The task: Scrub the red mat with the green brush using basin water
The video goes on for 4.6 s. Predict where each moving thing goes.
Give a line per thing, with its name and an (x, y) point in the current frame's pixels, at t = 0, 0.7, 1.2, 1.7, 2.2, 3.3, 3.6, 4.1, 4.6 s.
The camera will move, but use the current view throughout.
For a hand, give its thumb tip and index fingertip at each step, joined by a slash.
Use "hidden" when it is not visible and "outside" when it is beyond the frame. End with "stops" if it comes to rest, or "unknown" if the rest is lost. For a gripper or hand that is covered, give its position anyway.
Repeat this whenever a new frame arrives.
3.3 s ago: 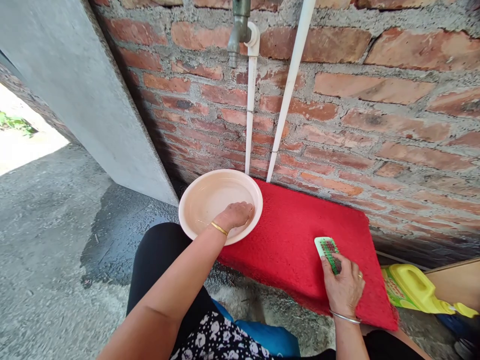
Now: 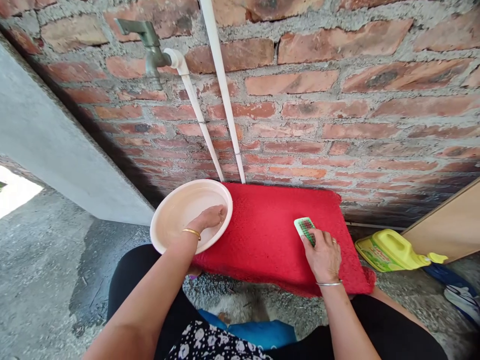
green and white scrub brush: (306, 232) (302, 233) (311, 225) (287, 226) (287, 232) (299, 231) (285, 234) (295, 232) (294, 230)
right hand: (304, 235)/(309, 232) (301, 238)/(305, 234) (309, 228)/(314, 224) (286, 232)/(288, 228) (288, 236)/(289, 233) (298, 234)/(301, 231) (285, 238)/(286, 234) (294, 235)/(297, 232) (294, 234)/(296, 230)

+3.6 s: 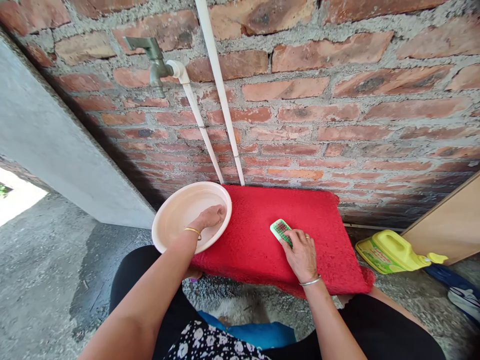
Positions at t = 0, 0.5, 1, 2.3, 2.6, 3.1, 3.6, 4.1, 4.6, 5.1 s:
green and white scrub brush: (283, 234) (293, 232) (292, 230) (292, 232) (306, 231) (291, 232) (287, 235) (303, 233) (289, 234) (289, 233)
right hand: (283, 238)/(284, 235) (292, 235)/(295, 232) (292, 234)/(294, 230) (292, 235)/(295, 231) (305, 233)/(309, 230) (291, 236)/(294, 232) (287, 240)/(289, 236) (301, 236)/(306, 233) (288, 238)/(292, 234) (288, 238)/(292, 234)

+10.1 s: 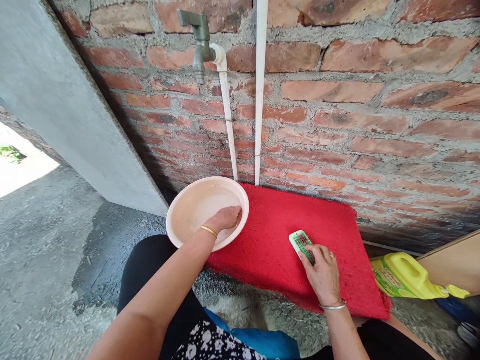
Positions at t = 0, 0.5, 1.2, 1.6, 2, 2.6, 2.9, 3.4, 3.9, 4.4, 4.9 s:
right hand: (302, 253)/(305, 248) (311, 253)/(314, 244) (307, 252)/(310, 244) (295, 251)/(296, 243) stops

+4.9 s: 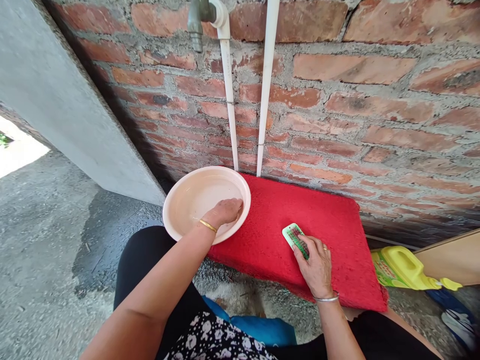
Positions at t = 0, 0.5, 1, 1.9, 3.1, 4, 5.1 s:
green and white scrub brush: (296, 240) (296, 240) (296, 241) (287, 243) (343, 245) (290, 242) (321, 246)
right hand: (296, 246)/(298, 236) (295, 246)/(298, 236) (295, 246)/(298, 236) (287, 250)/(288, 240) (339, 243)/(346, 239) (292, 249)/(290, 239) (318, 250)/(323, 242)

